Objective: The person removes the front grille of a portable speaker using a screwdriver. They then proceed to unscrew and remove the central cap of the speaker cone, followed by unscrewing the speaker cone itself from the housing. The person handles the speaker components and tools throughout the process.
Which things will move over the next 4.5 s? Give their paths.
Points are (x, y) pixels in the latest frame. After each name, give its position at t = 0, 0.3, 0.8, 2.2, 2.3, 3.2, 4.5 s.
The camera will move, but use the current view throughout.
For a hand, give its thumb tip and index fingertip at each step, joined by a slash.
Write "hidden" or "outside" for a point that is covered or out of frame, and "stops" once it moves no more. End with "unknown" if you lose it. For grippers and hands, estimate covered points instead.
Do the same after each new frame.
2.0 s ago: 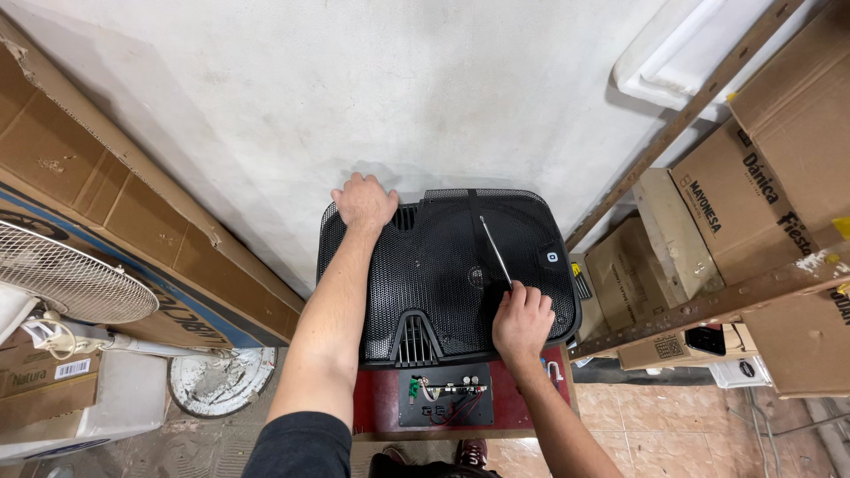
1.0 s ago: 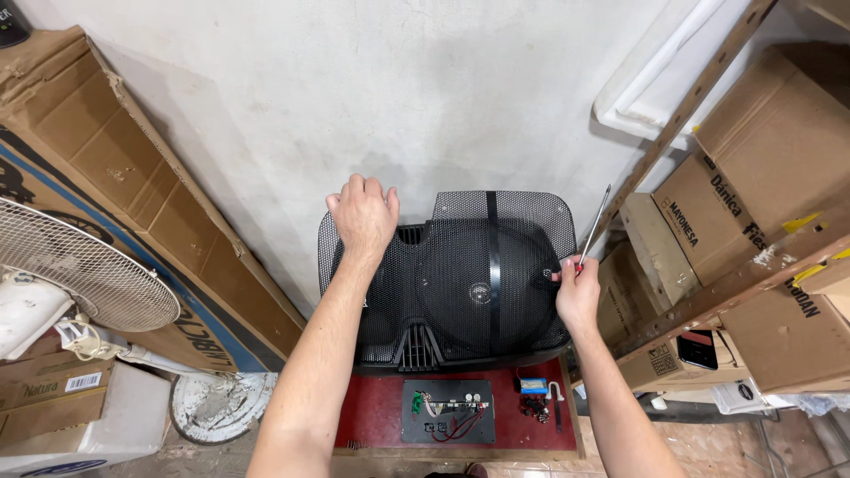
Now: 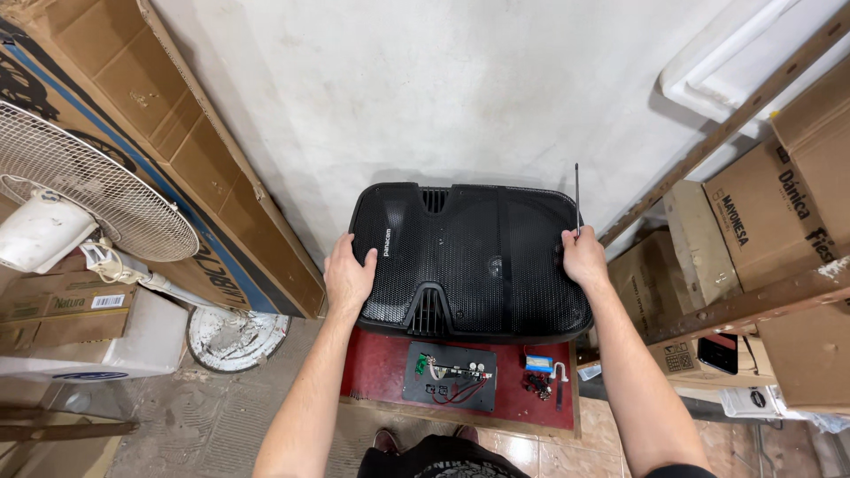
black mesh speaker grille: (467, 260) (473, 258) (477, 258) (471, 236) (467, 232) (466, 210) (498, 137)
red-handled screwdriver: (578, 212) (582, 216) (579, 219) (600, 186) (578, 193) (563, 231) (595, 88)
left hand: (373, 250)/(351, 235) (382, 254)/(363, 234) (388, 254)/(370, 234) (375, 215)/(375, 209) (384, 214)/(380, 203) (441, 215)/(410, 194) (425, 94)/(419, 99)
right hand: (565, 231)/(571, 237) (571, 234)/(574, 242) (562, 237)/(569, 249) (586, 214)/(585, 231) (573, 221)/(568, 242) (555, 250)/(545, 242) (579, 115)/(601, 119)

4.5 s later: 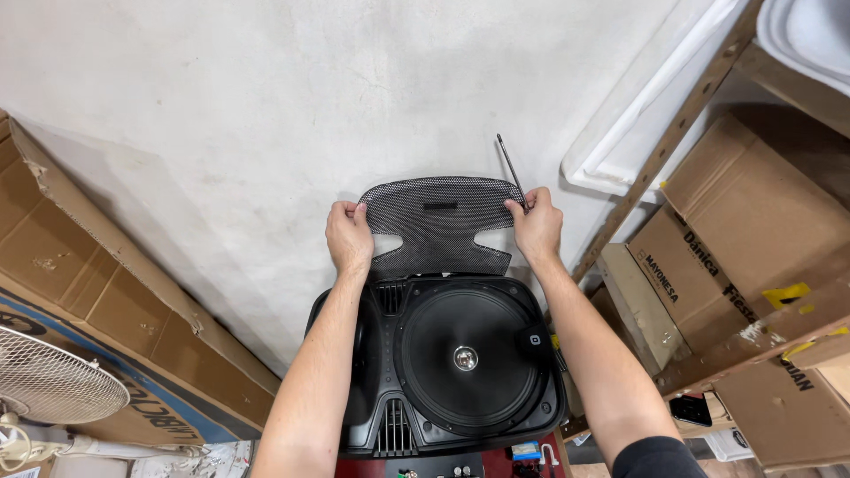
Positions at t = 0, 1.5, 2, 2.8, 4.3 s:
red-handled screwdriver: (515, 178) (497, 268) (501, 378) (498, 401) (477, 403)
left hand: (361, 205)/(357, 210) (410, 314)/(405, 309) (429, 373)/(426, 361) (446, 387)/(434, 367) (446, 389)/(433, 370)
right hand: (507, 202)/(528, 203) (497, 305)/(501, 296) (521, 400)/(523, 382) (499, 379)/(502, 374) (486, 364)/(469, 380)

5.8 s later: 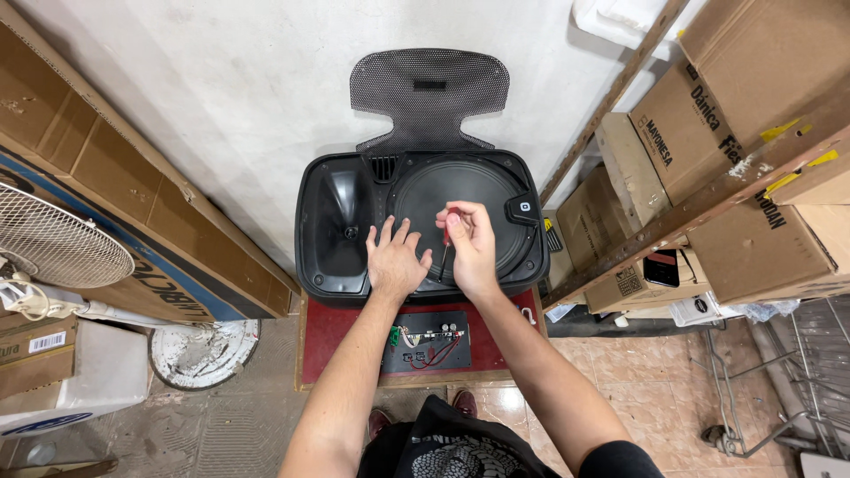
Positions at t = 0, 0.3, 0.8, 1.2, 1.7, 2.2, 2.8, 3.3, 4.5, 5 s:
red-handled screwdriver: (448, 239) (444, 247) (446, 249) (450, 249) (447, 250) (448, 250) (450, 251) (440, 251) (447, 257) (450, 255)
right hand: (453, 215)/(450, 205) (445, 224)/(437, 219) (451, 226)/(438, 223) (466, 221)/(448, 221) (449, 235)/(440, 225) (456, 230)/(447, 221) (460, 226)/(450, 219) (447, 233)/(435, 224) (457, 244)/(449, 236) (461, 238)/(455, 230)

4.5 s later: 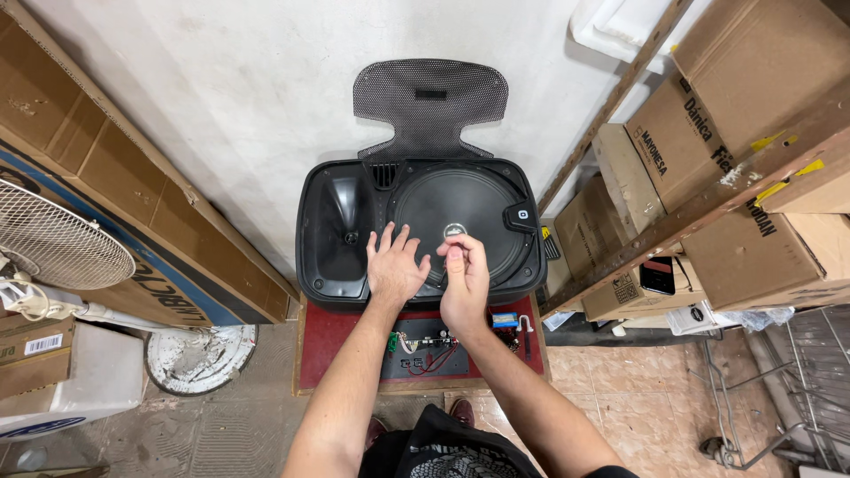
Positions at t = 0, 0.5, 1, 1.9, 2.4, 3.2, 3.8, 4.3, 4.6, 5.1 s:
left hand: (428, 256)/(417, 240) (427, 255)/(417, 239) (428, 254)/(417, 239) (428, 254)/(417, 238) (428, 255)/(417, 239) (427, 254)/(416, 238) (428, 254)/(418, 239) (439, 279)/(441, 274) stops
right hand: (457, 246)/(449, 238) (462, 241)/(455, 233) (456, 232)/(452, 230) (438, 242)/(448, 270) (450, 235)/(442, 262) (430, 234)/(439, 238) (440, 246)/(452, 238) (441, 250)/(444, 235) (430, 240)/(465, 229) (423, 242)/(456, 230)

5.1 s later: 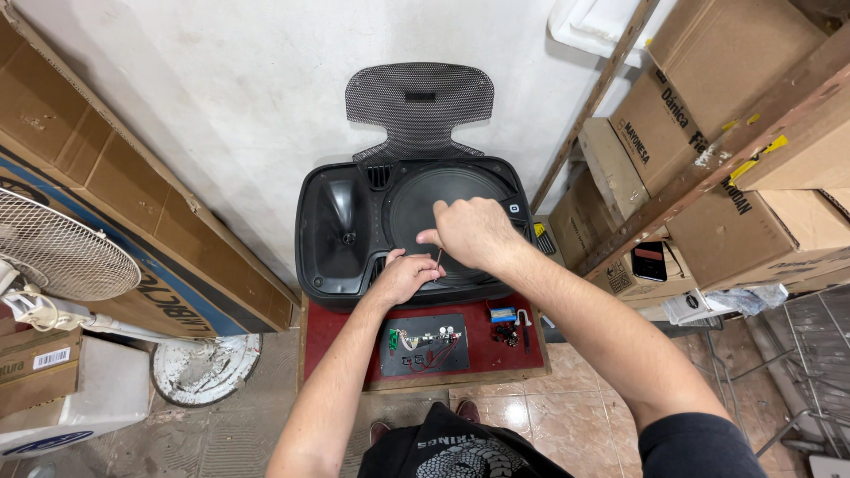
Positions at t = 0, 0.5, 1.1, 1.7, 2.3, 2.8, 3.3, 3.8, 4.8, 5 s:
red-handled screwdriver: (440, 251) (440, 251) (439, 252) (440, 253) (439, 253) (456, 260) (443, 256) (445, 256) (512, 229) (527, 222)
left hand: (442, 274)/(443, 274) (441, 276)/(440, 276) (441, 276)/(439, 277) (440, 277)/(442, 275) (441, 278)/(441, 277) (442, 277)/(444, 276) (439, 277)/(439, 276) (435, 283)/(441, 276) (479, 249)/(490, 241) (506, 242)/(515, 238)
right hand: (420, 236)/(451, 225) (425, 234)/(454, 222) (424, 240)/(454, 231) (439, 248)/(448, 235) (435, 252)/(443, 247) (431, 254)/(469, 233) (443, 251)/(444, 233) (443, 250)/(452, 233) (515, 223)/(517, 217) (533, 216)/(534, 209)

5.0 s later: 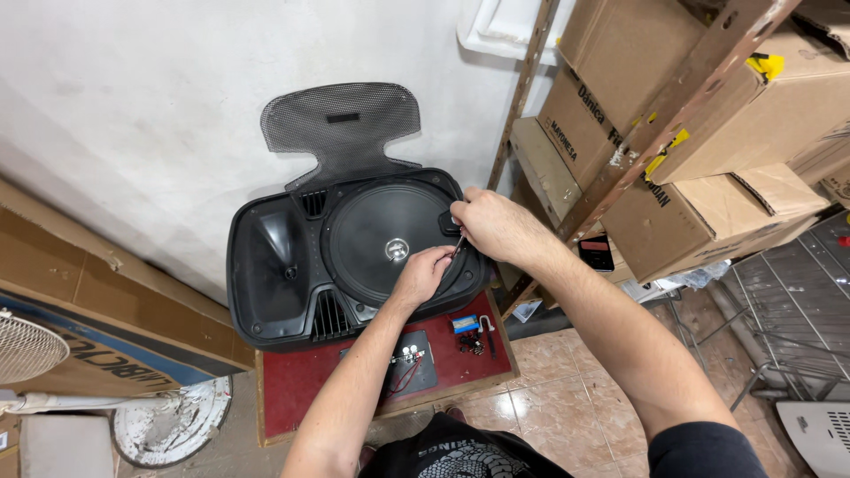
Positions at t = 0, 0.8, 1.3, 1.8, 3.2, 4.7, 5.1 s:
red-handled screwdriver: (461, 239) (473, 217) (477, 219) (479, 195) (474, 217) (477, 223) (481, 201)
left hand: (450, 257)/(458, 251) (465, 241)/(473, 237) (465, 240)/(474, 234) (477, 304)/(456, 249) stops
right hand: (465, 232)/(466, 225) (474, 216)/(480, 205) (473, 199)/(488, 200) (479, 169)/(470, 184) (464, 186)/(477, 209) (475, 182)/(481, 208) (490, 183)/(480, 178)

